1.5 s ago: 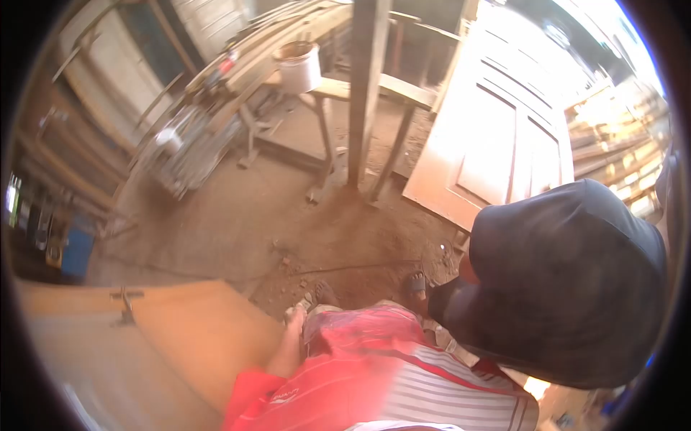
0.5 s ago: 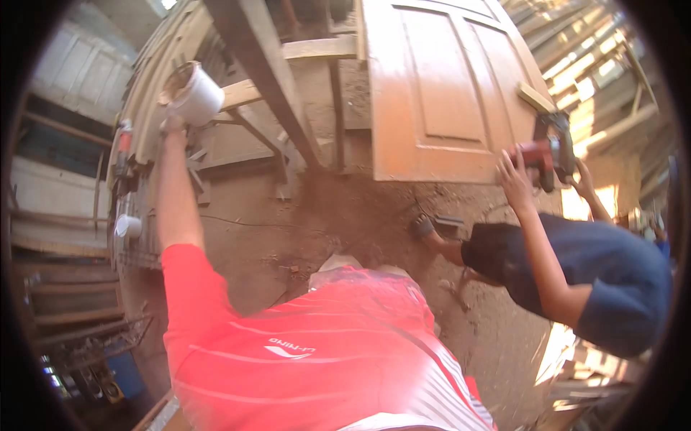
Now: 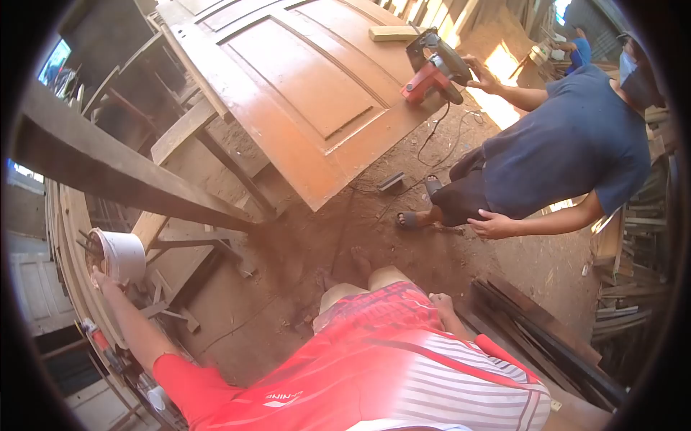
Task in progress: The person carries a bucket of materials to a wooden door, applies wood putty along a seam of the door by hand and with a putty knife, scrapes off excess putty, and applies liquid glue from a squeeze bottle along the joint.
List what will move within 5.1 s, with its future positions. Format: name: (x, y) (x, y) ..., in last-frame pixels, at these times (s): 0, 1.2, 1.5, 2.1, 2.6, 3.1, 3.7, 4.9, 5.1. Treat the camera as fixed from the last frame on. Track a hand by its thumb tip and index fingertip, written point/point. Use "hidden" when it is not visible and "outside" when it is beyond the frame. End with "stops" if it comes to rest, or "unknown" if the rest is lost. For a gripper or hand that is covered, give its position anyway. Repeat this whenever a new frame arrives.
white plastic bucket: (116, 256) (316, 256) (381, 222) (461, 174) (506, 156) (534, 120) (502, 61) outside outside
small white glue squeeze bottle: hidden hidden (381, 237) (456, 184) (503, 158) (535, 123) (502, 64) outside outside
left hand: (102, 242)/(109, 250) (300, 280)/(293, 255) (358, 229)/(351, 204) (440, 164)/(442, 144) (493, 144)/(492, 134) (527, 109)/(521, 105) (494, 55)/(488, 51) outside outside
right hand: (429, 293)/(429, 299) (409, 239)/(411, 242) (417, 229)/(418, 236) (469, 189)/(453, 191) (504, 184)/(491, 185) (533, 154)/(523, 157) (503, 91)/(503, 88) outside outside

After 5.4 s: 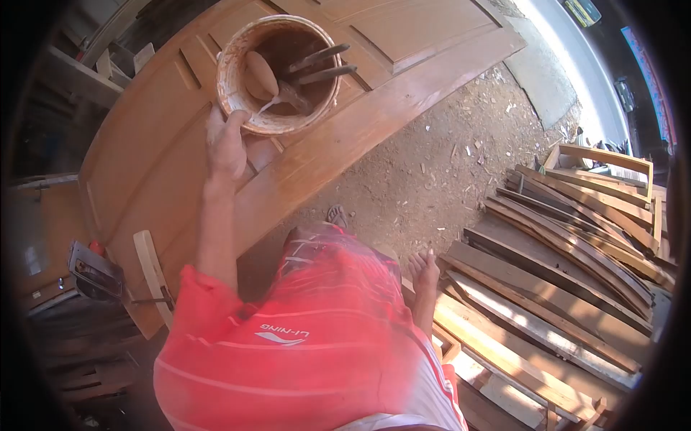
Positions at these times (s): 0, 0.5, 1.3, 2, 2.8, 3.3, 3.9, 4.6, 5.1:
white plastic bucket: (280, 75) (275, 56) (270, 67) (290, 54) (298, 53) (293, 47) (293, 40) stops
small white glue squeeze bottle: (288, 96) (290, 62) (293, 56) (295, 51) (295, 51) (295, 51) (287, 24) (247, 33) (298, 104)
left hand: (245, 115)/(243, 95) (250, 58)/(244, 54) (235, 46)/(231, 62) (248, 38)/(243, 52) (249, 41)/(248, 54) (248, 36)/(254, 47) (249, 32)/(247, 44) (258, 33)/(247, 34) (302, 103)/(294, 102)
right hand: (430, 250)/(417, 254) (459, 128)/(460, 129) (426, 70)/(427, 59) (300, 23)/(294, 20) (301, 32)/(287, 35) (291, 31)/(283, 33) (283, 18)/(283, 23) (271, 9)/(274, 14) (306, 56)/(304, 52)

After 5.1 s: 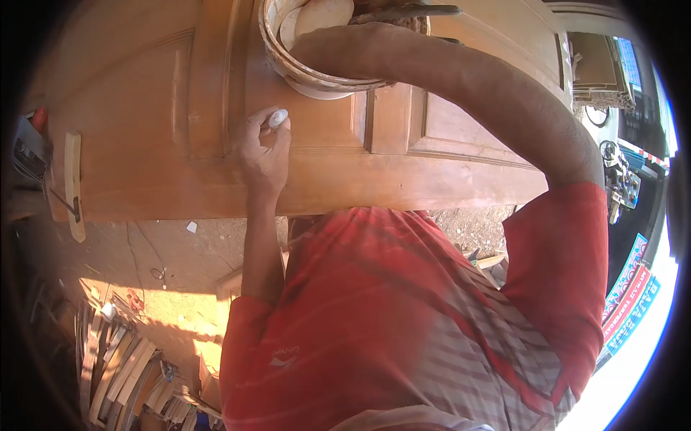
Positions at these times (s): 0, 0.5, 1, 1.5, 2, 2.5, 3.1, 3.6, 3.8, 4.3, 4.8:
left hand: (283, 119)/(275, 109) (286, 116)/(277, 106) (284, 138)/(260, 130) (361, 164)/(357, 150) (363, 164)/(360, 150) (367, 161)/(364, 149) (369, 164)/(363, 152) (369, 167)/(368, 153) (369, 166)/(369, 153) (369, 167)/(371, 157) (368, 165)/(369, 152)
right hand: (337, 59)/(339, 53) (327, 51)/(322, 40) (414, 121)/(412, 116) (374, 152)/(374, 148) (376, 152)/(376, 148) (383, 155)/(385, 151) (376, 156)/(379, 153) (397, 153)/(395, 147) (394, 156)/(393, 152) (388, 171)/(386, 155) (372, 185)/(376, 156)

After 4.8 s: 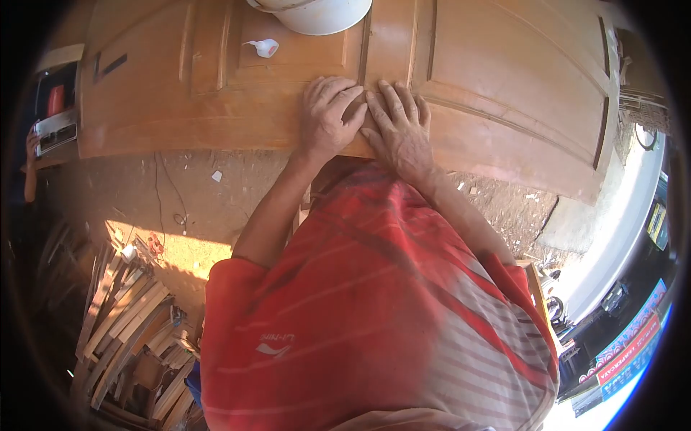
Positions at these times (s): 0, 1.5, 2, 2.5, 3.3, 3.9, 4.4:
left hand: (361, 104)/(360, 87) (352, 105)/(361, 88) (345, 94)/(353, 82) (339, 86)/(342, 78) (350, 99)/(355, 84) (355, 106)/(368, 89) (352, 100)/(364, 80)
right hand: (366, 128)/(370, 93) (360, 117)/(381, 87) (350, 120)/(361, 88) (348, 110)/(361, 87) (355, 123)/(377, 92) (358, 122)/(381, 92) (352, 120)/(380, 88)

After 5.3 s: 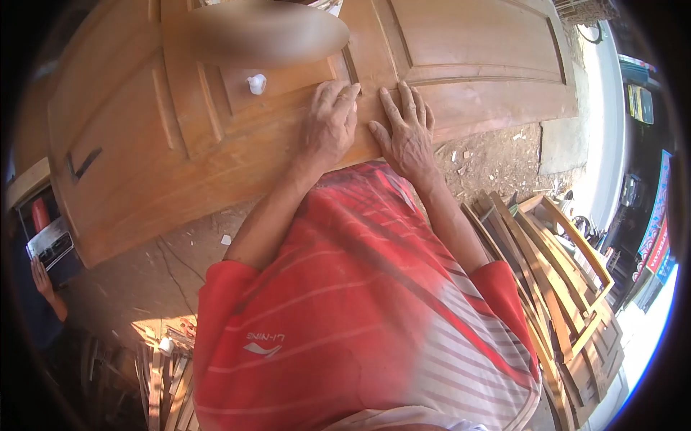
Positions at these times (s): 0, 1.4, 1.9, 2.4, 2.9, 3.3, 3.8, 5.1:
right hand: (370, 120)/(383, 86) (362, 116)/(378, 79) (371, 124)/(390, 88) (371, 120)/(388, 85) (368, 122)/(384, 87) (370, 130)/(387, 94) (369, 126)/(387, 89) (379, 76)/(389, 84)

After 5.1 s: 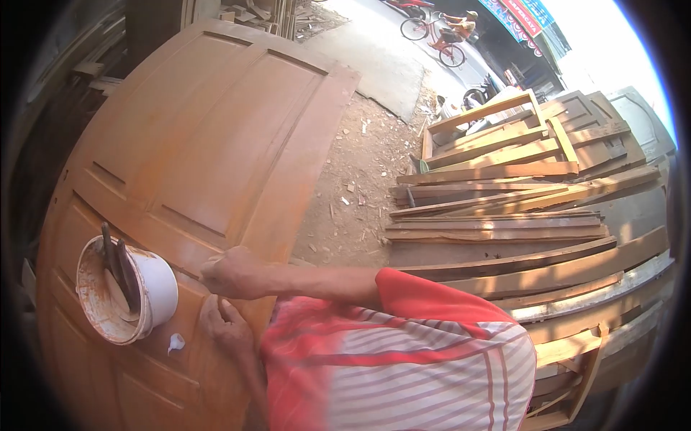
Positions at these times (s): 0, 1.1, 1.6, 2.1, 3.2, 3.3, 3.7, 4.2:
left hand: (224, 302)/(214, 295) (223, 302)/(216, 301) (223, 302)/(216, 301) (224, 303)/(217, 301) (228, 303)/(217, 297) (228, 303)/(217, 297) (229, 302)/(217, 295) (238, 296)/(221, 286)
right hand: (211, 280)/(220, 276) (146, 296)/(146, 291) (139, 291)/(138, 286) (107, 311)/(108, 305) (244, 272)/(236, 260) (245, 277)/(232, 262) (248, 282)/(231, 262) (247, 284)/(230, 262)

